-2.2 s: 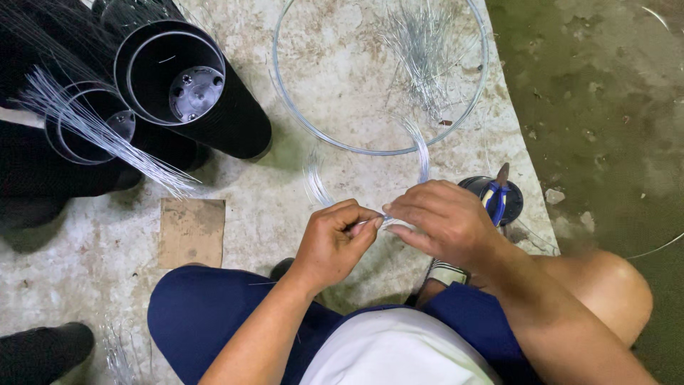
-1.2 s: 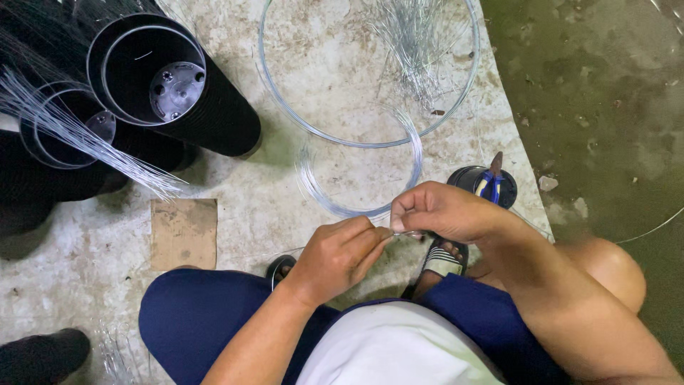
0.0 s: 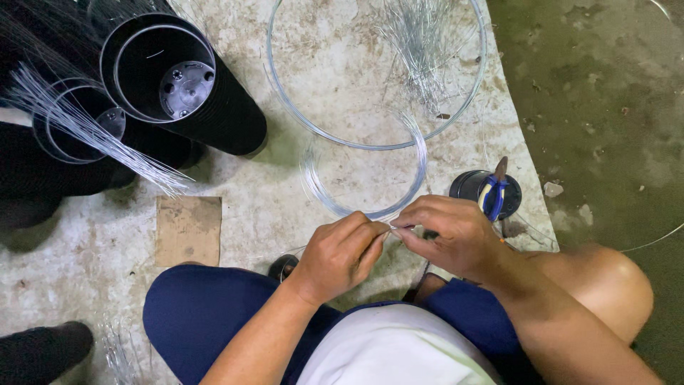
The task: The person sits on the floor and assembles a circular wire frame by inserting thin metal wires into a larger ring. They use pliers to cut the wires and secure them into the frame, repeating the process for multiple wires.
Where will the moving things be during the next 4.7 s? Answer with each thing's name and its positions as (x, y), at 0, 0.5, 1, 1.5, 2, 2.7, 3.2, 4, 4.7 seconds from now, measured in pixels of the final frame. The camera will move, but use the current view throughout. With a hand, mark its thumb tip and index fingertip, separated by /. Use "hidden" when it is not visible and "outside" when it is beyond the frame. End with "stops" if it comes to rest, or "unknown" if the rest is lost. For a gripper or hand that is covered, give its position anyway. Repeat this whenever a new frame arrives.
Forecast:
blue and cream handled pliers: (495, 187) (495, 187) (495, 187) (495, 187) (495, 187) (495, 177) (493, 181) (377, 204) (362, 212)
thin silver wire: (391, 226) (398, 238) (402, 234) (400, 215) (393, 176) (402, 167) (438, 143) (409, 131) (402, 137)
left hand: (380, 240)/(385, 228) (386, 253)/(391, 240) (389, 257)/(391, 243) (392, 216)/(389, 208) (402, 216)/(396, 193) (381, 203)/(379, 194) (367, 204)/(365, 192) (335, 202)/(331, 186) (341, 203)/(338, 186)
right hand: (399, 237)/(399, 223) (400, 247)/(401, 246) (406, 243)/(409, 243) (417, 223)/(416, 213) (398, 200)/(391, 201) (474, 181)/(515, 174) (477, 198)/(509, 189) (389, 224)/(382, 215) (378, 231)/(378, 215)

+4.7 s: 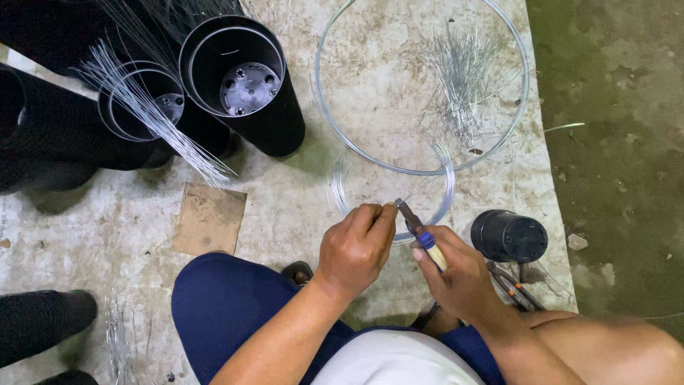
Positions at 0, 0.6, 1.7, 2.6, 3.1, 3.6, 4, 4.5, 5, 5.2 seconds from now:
thin silver wire: (460, 167) (469, 163) (467, 155) (470, 150) (471, 154) (468, 152) (465, 150) (454, 152) (460, 140) (452, 142)
left hand: (391, 220)/(392, 204) (392, 216)/(393, 212) (391, 214)/(394, 218) (390, 214)/(394, 220) (389, 216)/(395, 221) (388, 217)/(393, 224) (388, 217)/(393, 227) (394, 220)/(398, 230) stops

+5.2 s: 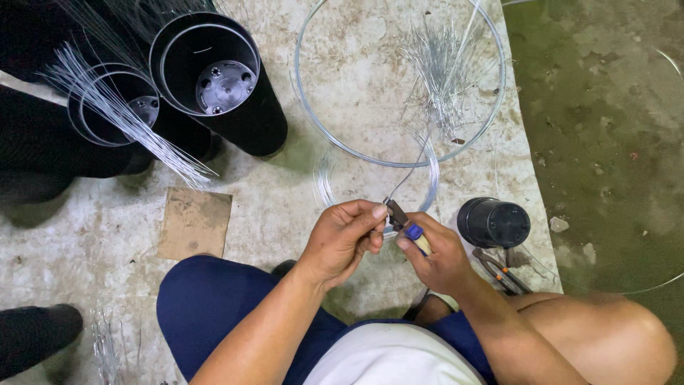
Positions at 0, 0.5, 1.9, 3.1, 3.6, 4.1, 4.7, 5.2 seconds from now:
blue and cream handled pliers: (410, 229) (415, 225) (510, 210) (516, 221) stops
thin silver wire: (432, 130) (430, 133) (441, 145) (457, 179) (470, 180) (475, 180) (474, 186) (390, 174)
left hand: (379, 212)/(384, 219) (387, 216)/(389, 213) (387, 211)/(388, 213) (394, 223)/(395, 221) (392, 233)/(392, 228) (392, 235)/(392, 231) (391, 235)/(390, 231) (380, 205)/(376, 204)
right hand: (399, 242)/(401, 224) (408, 235)/(409, 218) (496, 219)/(521, 219) (479, 158)/(468, 167) (514, 149)/(498, 155) (532, 145)/(515, 150) (560, 142)/(542, 146) (404, 190)/(394, 191)

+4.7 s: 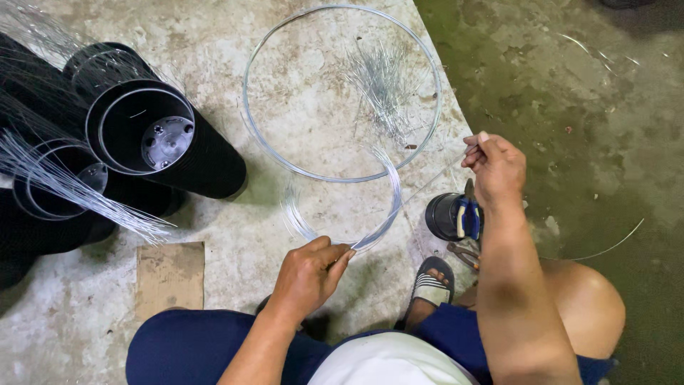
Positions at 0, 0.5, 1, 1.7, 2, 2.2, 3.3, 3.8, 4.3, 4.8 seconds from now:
thin silver wire: (417, 192) (338, 196) (332, 181) (312, 234) (309, 240) (308, 237) hidden hidden hidden hidden
left hand: (347, 255)/(347, 251) (334, 228)/(331, 227) (334, 225)/(328, 213) (277, 196)/(283, 192) (259, 194)/(265, 191) (257, 193)/(262, 190) (301, 205)/(260, 182) (320, 213)/(285, 183) (326, 219)/(294, 187) (328, 228)/(304, 200)
right hand: (485, 136)/(472, 142) (358, 207)/(350, 210) (343, 232)/(340, 242) (356, 284)/(351, 285) (367, 290)/(361, 292) (368, 289)/(361, 289) (410, 129)/(423, 125) (370, 248)/(365, 243) (367, 250)/(364, 247) (372, 248)/(372, 248)

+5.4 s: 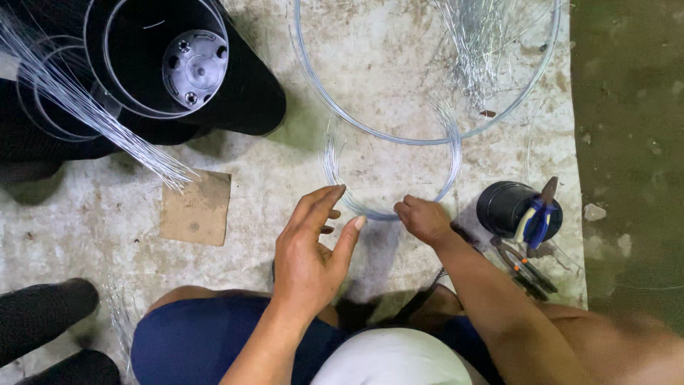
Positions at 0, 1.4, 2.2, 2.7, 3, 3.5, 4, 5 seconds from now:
thin silver wire: hidden (199, 242) (294, 240) (347, 305) (347, 254) (377, 237) (338, 252) (353, 303)
left hand: (360, 222)/(342, 186) (217, 246)/(220, 215) (260, 229)/(279, 205) (324, 223)/(339, 200) (332, 239)/(343, 223) (359, 260)/(366, 245) (331, 228)/(344, 215) (216, 280)/(239, 270)
right hand: (401, 213)/(400, 211) (432, 276)/(435, 266) (505, 276)/(498, 229) (368, 293)/(349, 289) (367, 272)/(359, 248) (387, 257)/(388, 226) (354, 288)/(348, 260) (443, 296)/(448, 297)

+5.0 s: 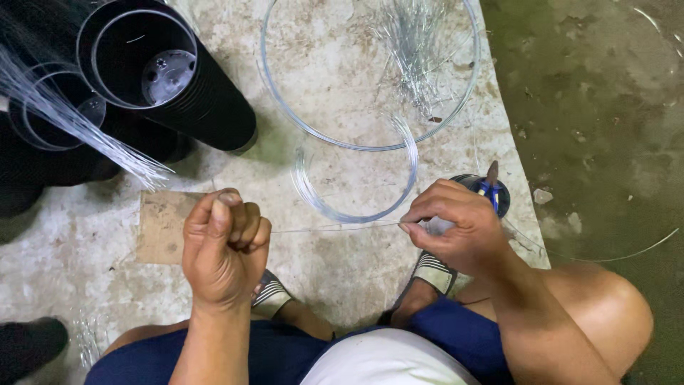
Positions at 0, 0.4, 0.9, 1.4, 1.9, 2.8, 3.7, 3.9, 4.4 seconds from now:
thin silver wire: (331, 229) (338, 235) (332, 222) (346, 215) (367, 227) (366, 226) (365, 236) (336, 197) (347, 213)
left hand: (217, 210)/(236, 202) (204, 228)/(224, 224) (214, 202)/(233, 191) (356, 226)/(348, 207) (360, 228)/(365, 225) (359, 225)/(361, 226) (361, 232)/(360, 249) (362, 236)/(354, 250) (366, 248)/(361, 252)
right hand: (406, 226)/(409, 221) (416, 230)/(420, 221) (408, 219)/(409, 216) (375, 220)/(376, 221) (370, 234)/(371, 235) (374, 230)/(372, 233) (373, 245)/(373, 238) (378, 246)/(378, 229) (385, 244)/(382, 249)

